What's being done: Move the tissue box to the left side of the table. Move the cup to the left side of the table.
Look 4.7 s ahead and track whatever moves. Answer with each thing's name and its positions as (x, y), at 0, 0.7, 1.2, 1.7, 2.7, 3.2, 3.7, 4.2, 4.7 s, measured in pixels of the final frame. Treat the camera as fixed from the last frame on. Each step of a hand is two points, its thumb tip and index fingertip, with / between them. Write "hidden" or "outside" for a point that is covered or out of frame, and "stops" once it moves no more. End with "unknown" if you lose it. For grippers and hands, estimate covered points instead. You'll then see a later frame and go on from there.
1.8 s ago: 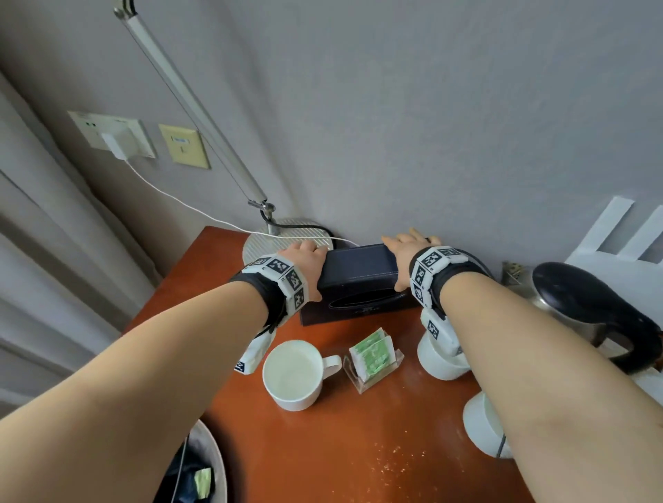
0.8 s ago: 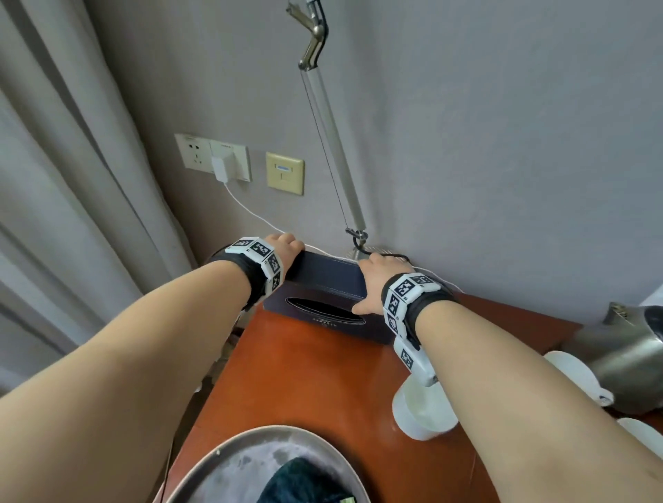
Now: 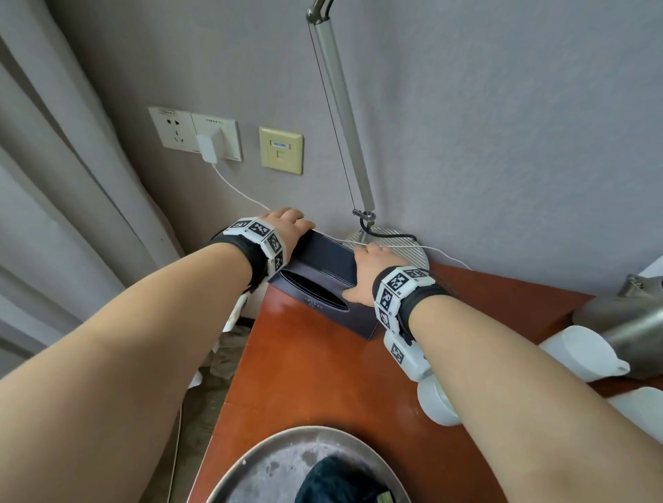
dark blue tissue box: (323, 280) (319, 269) (332, 269) (318, 260) stops
white cup: (437, 402) (437, 402) (437, 402) (437, 402) (459, 396) (444, 371) (296, 351) (297, 320) (294, 320)
white cup: (580, 354) (580, 354) (580, 354) (578, 356) (573, 359) (564, 340) (379, 362) (346, 343) (342, 334)
left hand: (281, 261)/(309, 222) (285, 251)/(310, 216) (326, 274)/(335, 230) (488, 345)/(469, 288) (484, 432)/(472, 362) (476, 407)/(439, 329) (302, 384)/(293, 311) (278, 336)/(310, 285) (273, 330)/(307, 280)
right hand: (342, 290)/(356, 250) (334, 280)/(352, 239) (379, 289)/(384, 235) (535, 339)/(534, 278) (571, 377)/(571, 319) (573, 369)/(565, 297) (379, 389)/(379, 322) (338, 371)/(351, 305) (337, 357)/(354, 298)

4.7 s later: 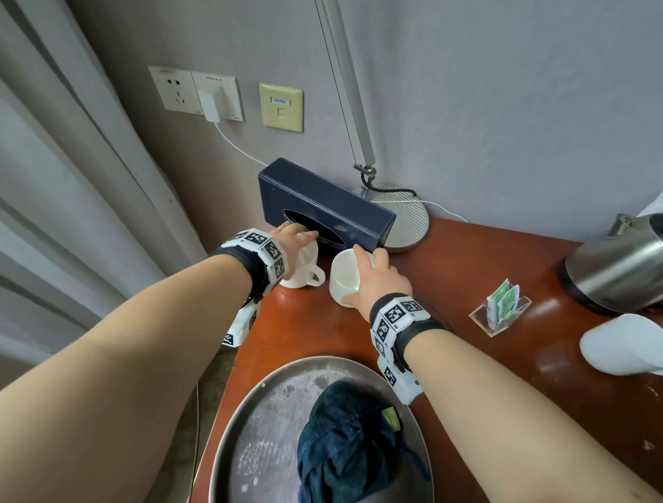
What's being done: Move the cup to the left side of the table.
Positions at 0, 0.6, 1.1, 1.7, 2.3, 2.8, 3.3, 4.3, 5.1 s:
white cup: (622, 344) (622, 344) (622, 344) (651, 348) (648, 350) outside (578, 356) (289, 312) (283, 320)
white cup: outside outside outside outside outside outside (614, 329) (345, 322) (340, 328)
left hand: (283, 274)/(312, 229) (312, 276)/(326, 223) (485, 320)/(493, 257) outside/(653, 304) (662, 375)/(656, 322) outside/(647, 318) (585, 378)/(549, 292) (294, 332)/(287, 272) (275, 340)/(302, 282)
right hand: (343, 296)/(357, 243) (369, 297)/(379, 243) (542, 318)/(556, 256) outside outside outside (662, 374)/(646, 288) (337, 340)/(347, 285) (341, 345)/(341, 286)

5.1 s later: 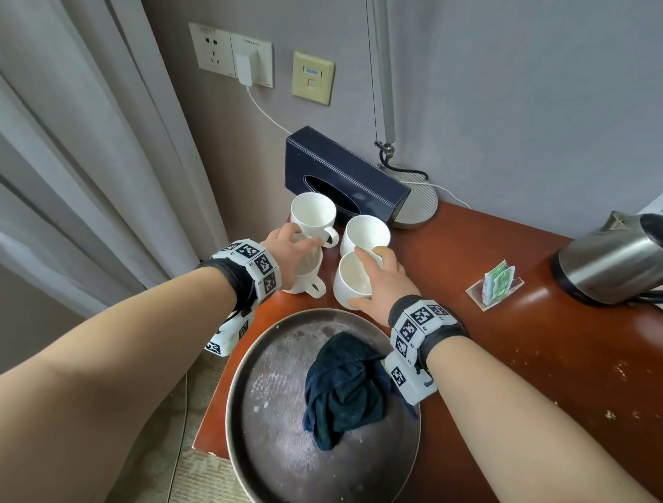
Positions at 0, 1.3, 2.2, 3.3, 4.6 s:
white cup: outside outside outside outside (552, 350)
white cup: outside outside outside outside (588, 299)
left hand: (292, 288)/(320, 240) outside outside outside (544, 361)/(506, 290)
right hand: (352, 297)/(356, 246) outside outside outside (579, 324)/(560, 247)

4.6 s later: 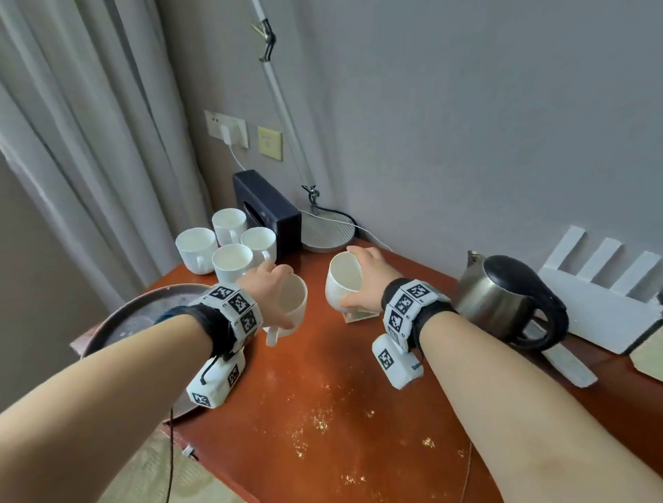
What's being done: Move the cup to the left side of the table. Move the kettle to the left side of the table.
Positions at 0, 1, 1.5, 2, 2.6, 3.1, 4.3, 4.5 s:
white cup: (287, 303) (268, 276) (288, 265) (314, 250) stops
white cup: (345, 281) (290, 259) (297, 256) stops
steel kettle with black handle: (502, 301) (502, 301) (502, 301) (495, 301) (469, 275) (397, 233) (388, 231) (388, 231)
left hand: (297, 322)/(291, 268) (280, 303)/(280, 262) (361, 271)/(353, 230) (481, 289)/(476, 246) (464, 277)/(461, 228) (393, 228)/(386, 191) (391, 231)/(373, 198) (423, 235)/(408, 197)
right hand: (341, 303)/(350, 247) (286, 280)/(293, 240) (380, 247)/(387, 218) (532, 314)/(545, 296) (509, 279)/(514, 264) (430, 233)/(434, 218) (431, 232)/(442, 212) (460, 240)/(470, 217)

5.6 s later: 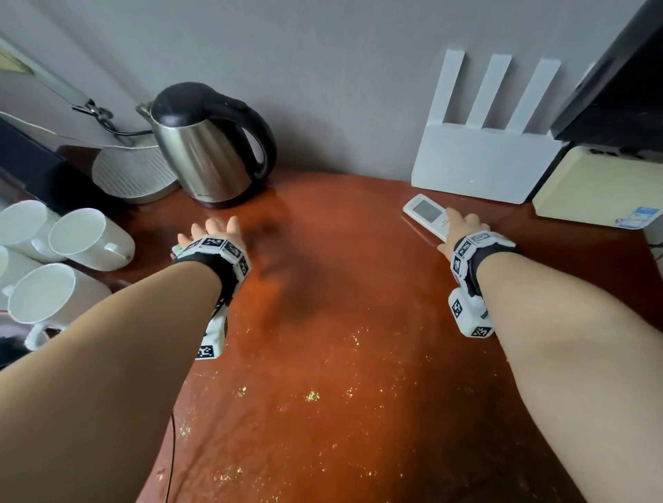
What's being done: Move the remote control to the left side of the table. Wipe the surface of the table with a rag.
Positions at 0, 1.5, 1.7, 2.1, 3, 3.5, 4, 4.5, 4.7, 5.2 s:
clear holder with green tea bags: (180, 252) hidden (177, 249) hidden hidden hidden (145, 225) stops
white remote control: (431, 217) (238, 228) (233, 240) (222, 248) (197, 249) (185, 250) stops
dark teal rag: (10, 351) (10, 351) (10, 351) (10, 351) (10, 351) (10, 351) (10, 351) (10, 351) (10, 351) (7, 381)
left hand: (236, 266)/(233, 228) (176, 254)/(188, 211) (173, 257)/(187, 211) (167, 246)/(184, 210) (155, 237)/(168, 206) (151, 239)/(157, 195) (12, 314)/outside outside outside outside
right hand: (441, 245)/(452, 212) (243, 260)/(265, 232) (222, 263)/(254, 235) (205, 265)/(235, 235) (191, 261)/(213, 228) (175, 250)/(193, 203) (73, 299)/(78, 213) outside outside outside

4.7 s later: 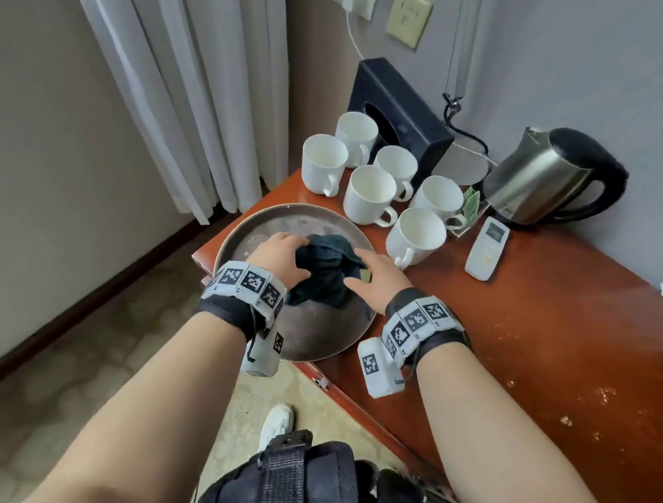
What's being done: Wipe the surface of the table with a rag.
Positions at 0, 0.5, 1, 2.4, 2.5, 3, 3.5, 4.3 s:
dark teal rag: (325, 270) (334, 269) (395, 266) (494, 315) (477, 320) (499, 330) (445, 334) (441, 379)
left hand: (307, 271)/(306, 237) (316, 255)/(327, 238) (364, 244)/(395, 226) (498, 322)/(516, 300) (469, 313)/(491, 305) (392, 378)/(411, 349) (377, 394)/(380, 347) (377, 411)/(378, 348)
right hand: (344, 279)/(354, 249) (343, 274)/(363, 237) (465, 235)/(444, 245) (531, 300)/(540, 275) (510, 304)/(523, 277) (509, 321)/(535, 300) (417, 346)/(416, 313) (418, 401)/(413, 368)

